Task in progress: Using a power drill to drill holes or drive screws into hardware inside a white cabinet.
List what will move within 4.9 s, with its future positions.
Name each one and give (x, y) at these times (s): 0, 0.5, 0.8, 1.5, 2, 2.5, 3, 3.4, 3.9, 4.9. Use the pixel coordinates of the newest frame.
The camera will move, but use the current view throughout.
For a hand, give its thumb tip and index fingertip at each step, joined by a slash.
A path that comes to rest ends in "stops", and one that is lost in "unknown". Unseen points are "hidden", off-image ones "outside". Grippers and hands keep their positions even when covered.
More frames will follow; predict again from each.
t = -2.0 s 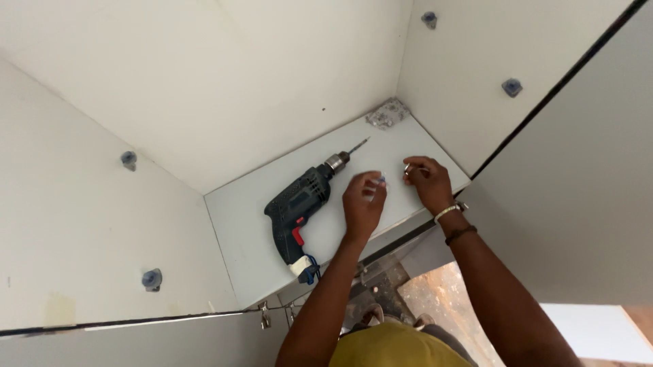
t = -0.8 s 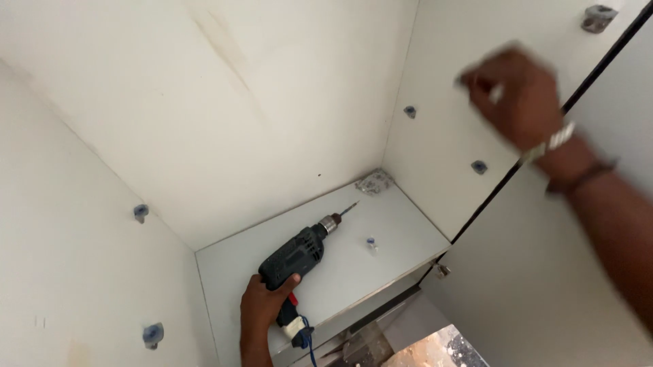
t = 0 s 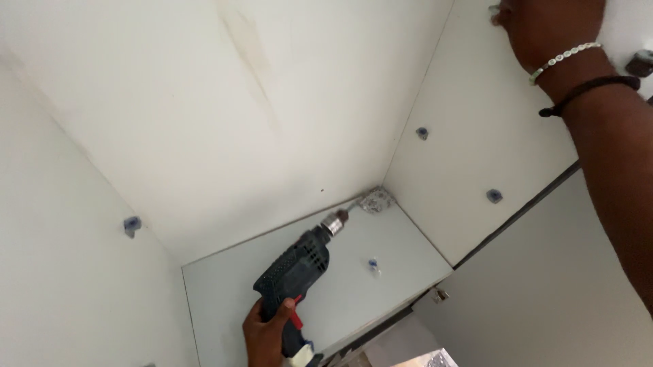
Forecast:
dark green corded power drill: (295, 273) (308, 150) (315, 103) (323, 126) (355, 106) (352, 98) (361, 99) (360, 95) (364, 93) (360, 85)
small metal shelf bracket: (496, 14) outside outside outside outside outside outside outside outside outside
left hand: (291, 298)/(285, 298) (337, 186)/(327, 165) (335, 148)/(306, 123) (323, 168)/(294, 144) (348, 150)/(323, 122) (342, 143)/(315, 102) (352, 140)/(325, 103) (350, 135)/(323, 101) (354, 134)/(327, 99) (349, 125)/(318, 86)
right hand: (503, 13)/(515, 15) outside outside outside outside outside outside outside outside outside

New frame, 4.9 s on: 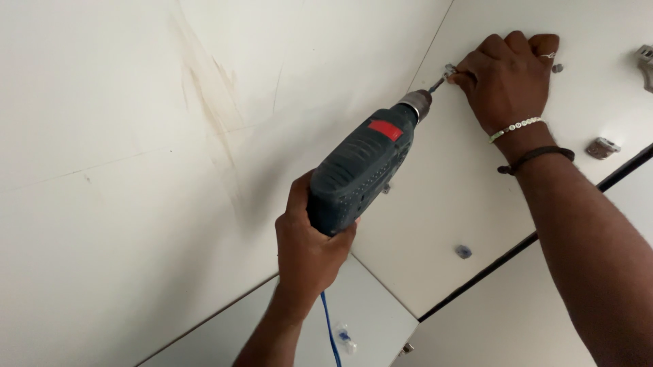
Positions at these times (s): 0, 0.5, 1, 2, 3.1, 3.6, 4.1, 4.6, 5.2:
dark green corded power drill: (362, 170) (378, 138) (377, 131) (386, 129) (377, 115) (308, 170) (305, 168) (321, 168) (351, 196)
small metal shelf bracket: (450, 72) (449, 76) (455, 73) (454, 68) (461, 70) (508, 92) stops
left hand: (357, 214)/(326, 171) (376, 195)/(345, 126) (374, 188)/(339, 121) (384, 185)/(350, 118) (376, 168)/(335, 105) (326, 222)/(281, 178) (325, 216)/(286, 181) (335, 226)/(290, 185) (360, 241)/(320, 212)
right hand: (463, 84)/(473, 77) (465, 80)/(475, 77) (469, 76)/(482, 74) (477, 64)/(480, 65) (485, 56)/(487, 65) (487, 65)/(492, 76) (479, 61)/(494, 78) (471, 104)/(475, 100) (358, 285)/(355, 276)

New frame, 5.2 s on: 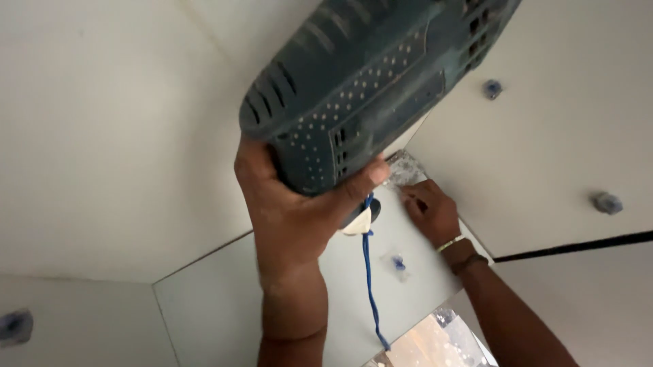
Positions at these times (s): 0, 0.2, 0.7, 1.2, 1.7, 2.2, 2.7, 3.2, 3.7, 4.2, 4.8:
dark green corded power drill: (372, 87) (395, 93) (424, 84) (389, 51) (389, 56) (400, 62) (394, 65) (413, 60) (404, 63) (412, 63) (430, 61)
left hand: (381, 165)/(323, 115) (401, 171)/(343, 113) (419, 168)/(366, 111) (403, 139)/(352, 76) (398, 140)/(350, 70) (400, 153)/(365, 81) (392, 153)/(355, 77) (411, 148)/(375, 67) (411, 139)/(370, 66) (412, 139)/(376, 68) (431, 137)/(388, 58)
right hand: (406, 200)/(404, 190) (400, 197)/(399, 184) (395, 197)/(396, 192) (436, 129)/(439, 129) outside outside outside outside outside outside outside

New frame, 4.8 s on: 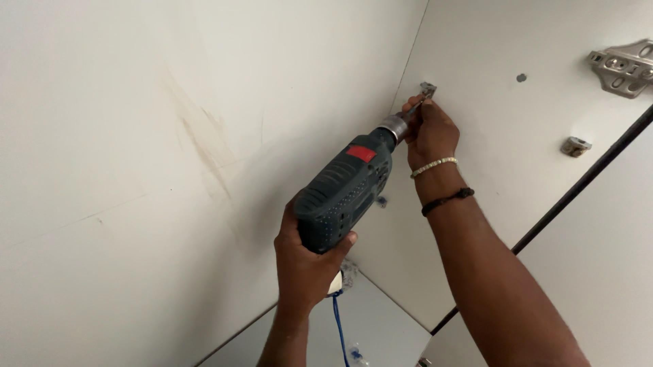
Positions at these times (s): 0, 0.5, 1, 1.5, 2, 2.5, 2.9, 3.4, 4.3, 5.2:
dark green corded power drill: (344, 193) (346, 194) (349, 193) (357, 193) (371, 188) (361, 170) (361, 182) (364, 178) (364, 219) outside
left hand: (356, 233)/(322, 193) (358, 234)/(322, 192) (357, 235)/(321, 187) (360, 234)/(327, 186) (365, 234)/(336, 181) (348, 212)/(323, 165) (350, 228)/(321, 178) (355, 221)/(323, 176) (373, 256)/(338, 224) outside
right hand: (429, 101)/(413, 99) (427, 104)/(415, 98) (423, 105)/(412, 101) (374, 336)/(370, 330) (365, 343)/(367, 337) (369, 334)/(371, 331) (380, 339)/(381, 337) (380, 337)/(380, 334) (377, 339)/(380, 338) outside

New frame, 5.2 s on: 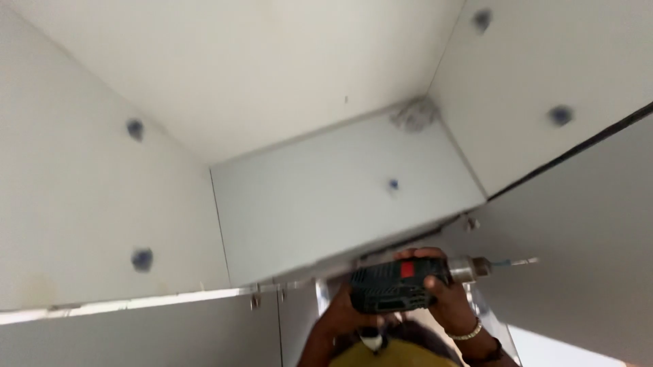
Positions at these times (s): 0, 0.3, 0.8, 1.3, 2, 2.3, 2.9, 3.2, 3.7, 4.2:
dark green corded power drill: (400, 284) (393, 297) (352, 268) (346, 266) (338, 262) (338, 262) (338, 262) (338, 262) (338, 262) hidden
small blue translucent plastic cap: (394, 185) (394, 185) (394, 185) (394, 185) (389, 189) (394, 175) (418, 178) (413, 214) (417, 219) hidden
small clear plastic cap: (393, 195) (393, 195) (393, 195) (393, 195) hidden hidden (419, 180) (406, 218) (413, 225) hidden
left hand: (381, 319)/(382, 282) (389, 322)/(384, 300) (348, 269)/(342, 277) (316, 241)/(314, 239) (317, 270)/(309, 268) (342, 300)/(337, 294) (379, 292)/(371, 283) (413, 219)/(402, 207) (419, 229)/(411, 210) (402, 198)/(401, 192)
right hand: (424, 282)/(411, 255) (418, 274)/(407, 272) (356, 247)/(354, 241) (403, 253)/(401, 251) (394, 188)/(392, 181) (394, 177)/(395, 172) (415, 181)/(413, 177) (409, 217)/(409, 213) (419, 211)/(416, 211) (491, 179)/(483, 176)

